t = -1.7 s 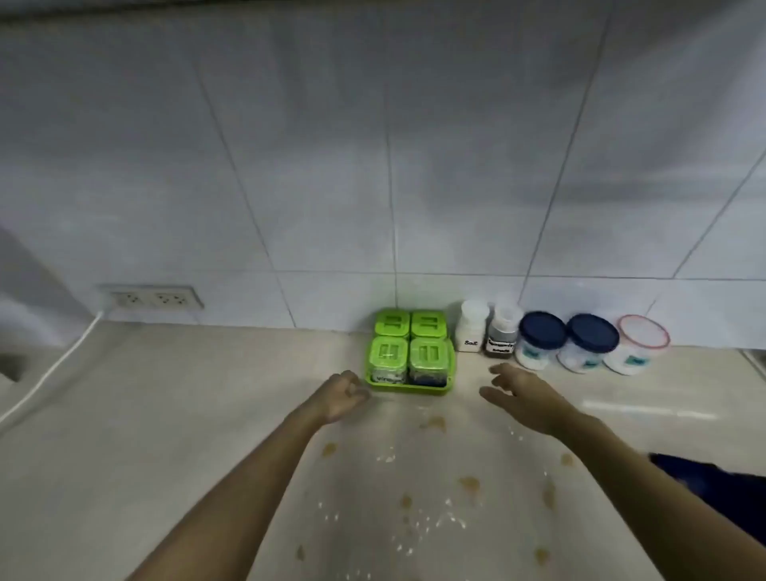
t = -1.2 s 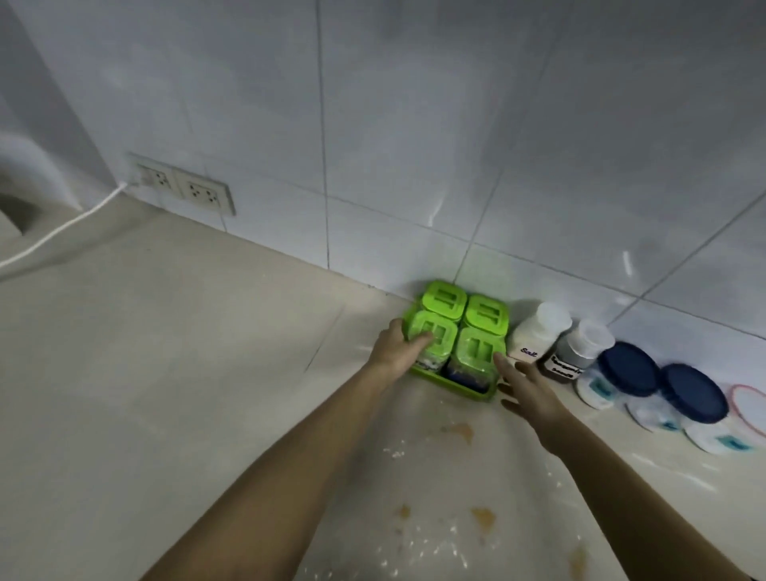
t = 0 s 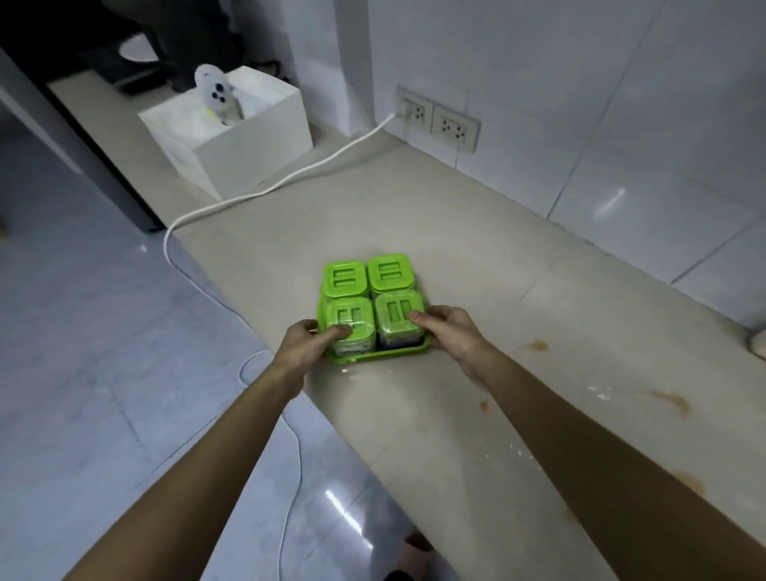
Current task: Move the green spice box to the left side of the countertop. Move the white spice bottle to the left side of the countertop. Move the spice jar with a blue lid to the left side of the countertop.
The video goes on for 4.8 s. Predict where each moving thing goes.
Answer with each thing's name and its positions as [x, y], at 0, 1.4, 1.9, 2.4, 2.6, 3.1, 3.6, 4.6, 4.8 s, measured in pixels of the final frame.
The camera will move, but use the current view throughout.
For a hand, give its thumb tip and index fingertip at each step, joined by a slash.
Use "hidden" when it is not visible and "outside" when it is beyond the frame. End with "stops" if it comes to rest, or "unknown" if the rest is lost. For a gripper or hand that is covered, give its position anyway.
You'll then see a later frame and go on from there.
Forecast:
white salt bottle: hidden [761, 320] [566, 296] [421, 274] [410, 272] [398, 270] stops
dark spice bottle with white cap: hidden outside [653, 300] [460, 269] [444, 265] [435, 265] stops
spice jar with blue lid: outside outside outside outside outside outside outside [561, 335] [472, 318]
spice jar with blue lid: outside outside outside outside outside outside outside [646, 345] [534, 317]
left hand: [347, 328]/[336, 331] outside [629, 289]/[632, 261] [444, 255]/[437, 228] [428, 254]/[418, 227] [470, 291]/[465, 278] outside [607, 371]/[596, 303] [520, 344]/[502, 289]
right hand: [406, 314]/[413, 313] outside [706, 297]/[720, 264] [468, 256]/[470, 224] [444, 253]/[444, 217] [550, 320]/[554, 296] outside [688, 371]/[711, 311] [568, 335]/[586, 279]

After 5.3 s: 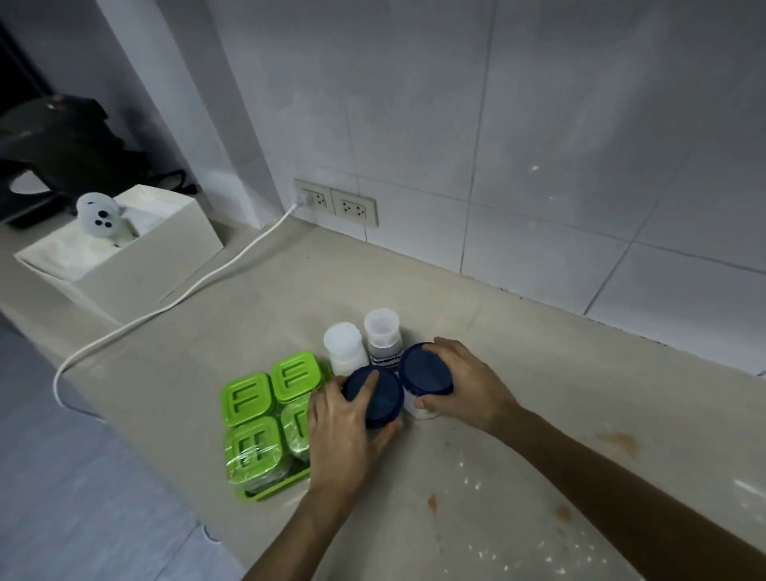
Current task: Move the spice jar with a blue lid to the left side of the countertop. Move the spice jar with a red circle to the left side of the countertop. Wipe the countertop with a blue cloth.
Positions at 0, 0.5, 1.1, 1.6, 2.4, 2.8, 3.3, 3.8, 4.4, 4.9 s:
clear spice jar with red-ringed lid: outside outside outside outside [498, 477] [371, 450] [296, 455] stops
left hand: [397, 422]/[370, 374] [464, 455]/[460, 423] outside outside outside/[445, 559] [365, 572]/[353, 538] outside/[317, 573] outside outside outside
right hand: [413, 397]/[422, 340] [540, 432]/[550, 396] outside outside [532, 569]/[553, 482] [340, 520]/[358, 441] [364, 571]/[380, 497] outside outside outside

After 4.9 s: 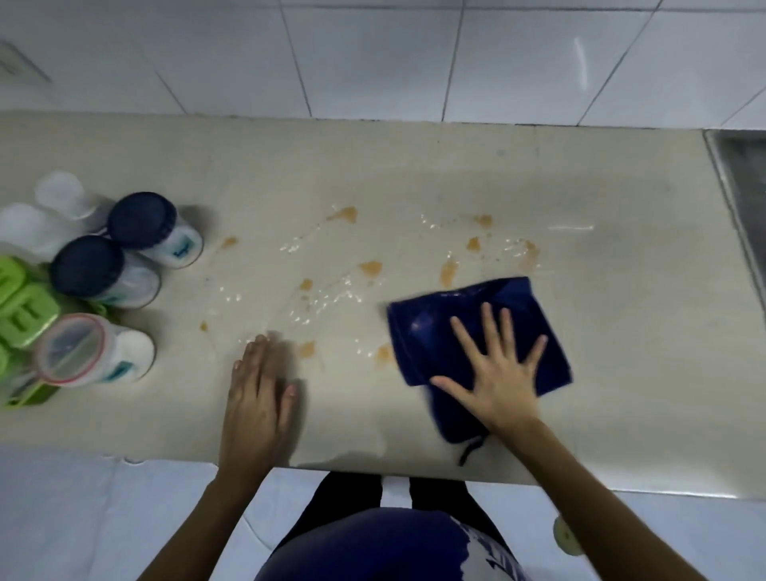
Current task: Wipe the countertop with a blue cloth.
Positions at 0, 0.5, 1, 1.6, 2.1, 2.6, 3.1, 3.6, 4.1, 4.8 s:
dark blue cloth: [476, 350] [306, 339] [354, 358] [332, 281] [237, 276] [225, 308] [253, 229] [238, 273] [378, 301] [442, 234]
left hand: [285, 386]/[267, 347] [188, 404]/[159, 371] [181, 395]/[149, 361] [165, 411]/[129, 383] [150, 417]/[118, 386] [162, 385]/[142, 354] [179, 368]/[154, 338] [182, 383]/[153, 354] [250, 345]/[227, 308] [284, 355]/[257, 316]
right hand: [447, 377]/[472, 322] [269, 365]/[274, 324] [299, 385]/[297, 347] [300, 309]/[307, 279] [207, 304]/[211, 269] [199, 338]/[194, 302] [215, 249]/[226, 217] [205, 301]/[206, 268] [345, 320]/[360, 287] [410, 242]/[416, 214]

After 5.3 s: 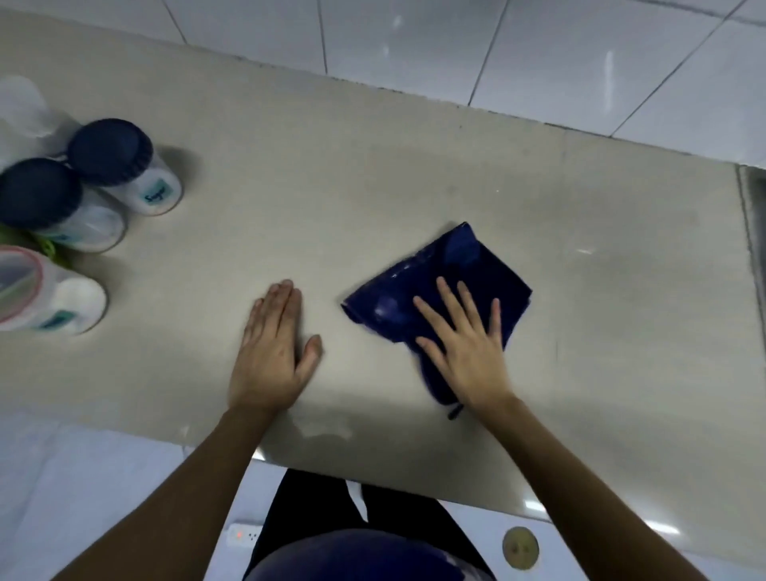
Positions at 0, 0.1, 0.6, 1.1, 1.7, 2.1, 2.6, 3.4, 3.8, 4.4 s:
dark blue cloth: [440, 304] [488, 311] [377, 275] [531, 274] [498, 303] [406, 292] [520, 268] [409, 304] [557, 373] [501, 388]
left hand: [310, 341]/[289, 296] [301, 362]/[280, 315] [277, 374]/[257, 325] [296, 368]/[275, 320] [291, 373]/[272, 326] [276, 367]/[257, 320] [288, 369]/[266, 323] [285, 361]/[266, 320] [282, 368]/[261, 331] [370, 411]/[359, 355]
right hand: [421, 340]/[421, 300] [482, 340]/[488, 303] [346, 305]/[348, 269] [461, 269]/[482, 246] [466, 323]/[480, 288] [366, 314]/[369, 273] [481, 267]/[496, 257] [374, 330]/[383, 308] [535, 382]/[542, 368] [495, 422]/[501, 402]

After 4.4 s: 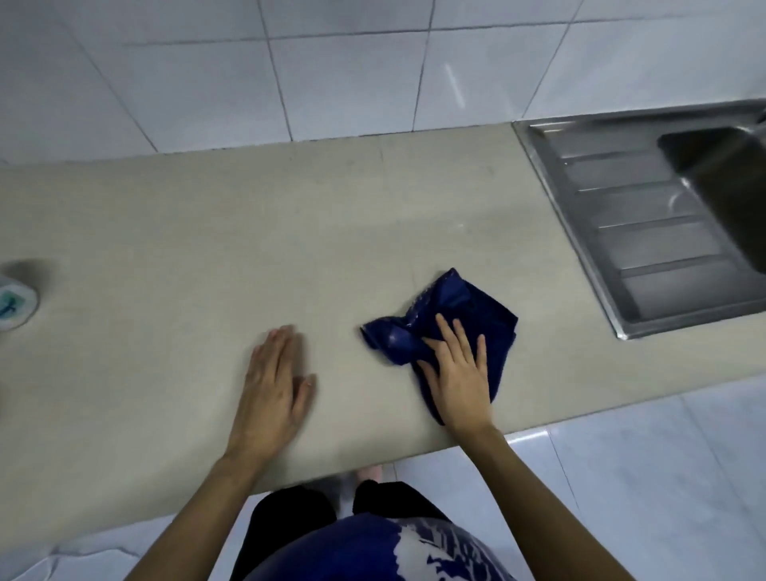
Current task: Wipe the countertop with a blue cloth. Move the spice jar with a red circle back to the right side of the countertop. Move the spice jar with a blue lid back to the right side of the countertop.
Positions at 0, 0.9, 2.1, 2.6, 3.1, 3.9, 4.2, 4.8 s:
spice jar with blue lid: [14, 302] [14, 302] [14, 302] [14, 302] [14, 302] [14, 302] [14, 302] outside
clear spice jar with red-ringed lid: outside outside outside [366, 169] [468, 143] [459, 140] stops
dark blue cloth: [449, 339] [473, 329] stops
left hand: [309, 374]/[291, 333] [193, 404]/[182, 379] [6, 457]/outside [246, 294]/[237, 273] [321, 265]/[304, 246] [207, 294]/[191, 278] outside outside
right hand: [422, 357]/[427, 341] [299, 388]/[313, 350] outside [323, 172]/[360, 133] [440, 134]/[475, 102] [306, 237]/[308, 199] [53, 277]/[28, 213] [1, 276]/outside

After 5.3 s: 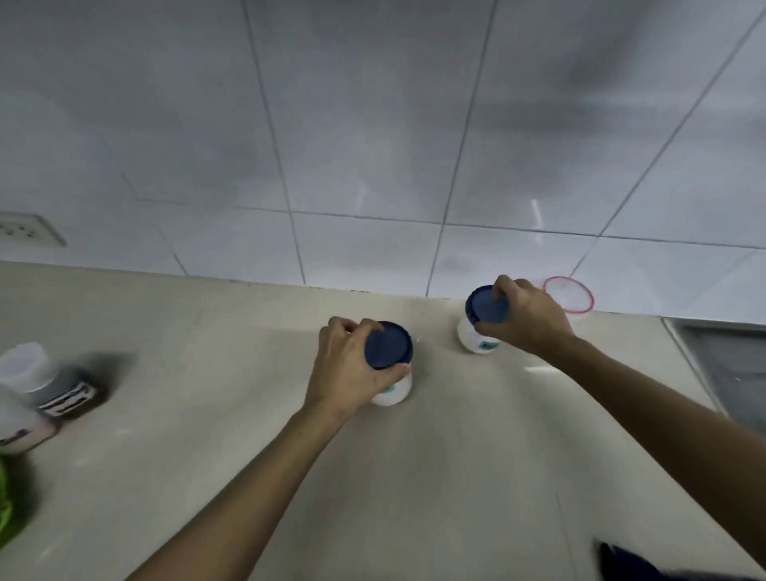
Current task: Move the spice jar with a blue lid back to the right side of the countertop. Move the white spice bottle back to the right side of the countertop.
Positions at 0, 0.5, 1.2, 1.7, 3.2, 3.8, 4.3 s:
white salt bottle: [18, 425] [18, 425] [18, 425] [18, 425] [295, 344] [434, 291] [482, 280]
dark spice bottle with white cap: [50, 382] [50, 382] [50, 382] [50, 382] [376, 300] [467, 292] [511, 285]
spice jar with blue lid: [389, 361] [462, 325] [478, 312] [481, 326] stops
spice jar with blue lid: [483, 319] [514, 318] [524, 319] [536, 314] stops
left hand: [420, 366]/[392, 323] [527, 325]/[492, 298] [527, 306]/[506, 294] [422, 388]/[417, 367] [308, 331]/[313, 303] [443, 283]/[441, 255] [448, 311]/[443, 300]
right hand: [485, 329]/[503, 301] [542, 318]/[564, 299] [575, 315]/[594, 321] [504, 383]/[506, 374] [381, 295]/[388, 267] [465, 285]/[467, 257] [504, 310]/[517, 290]

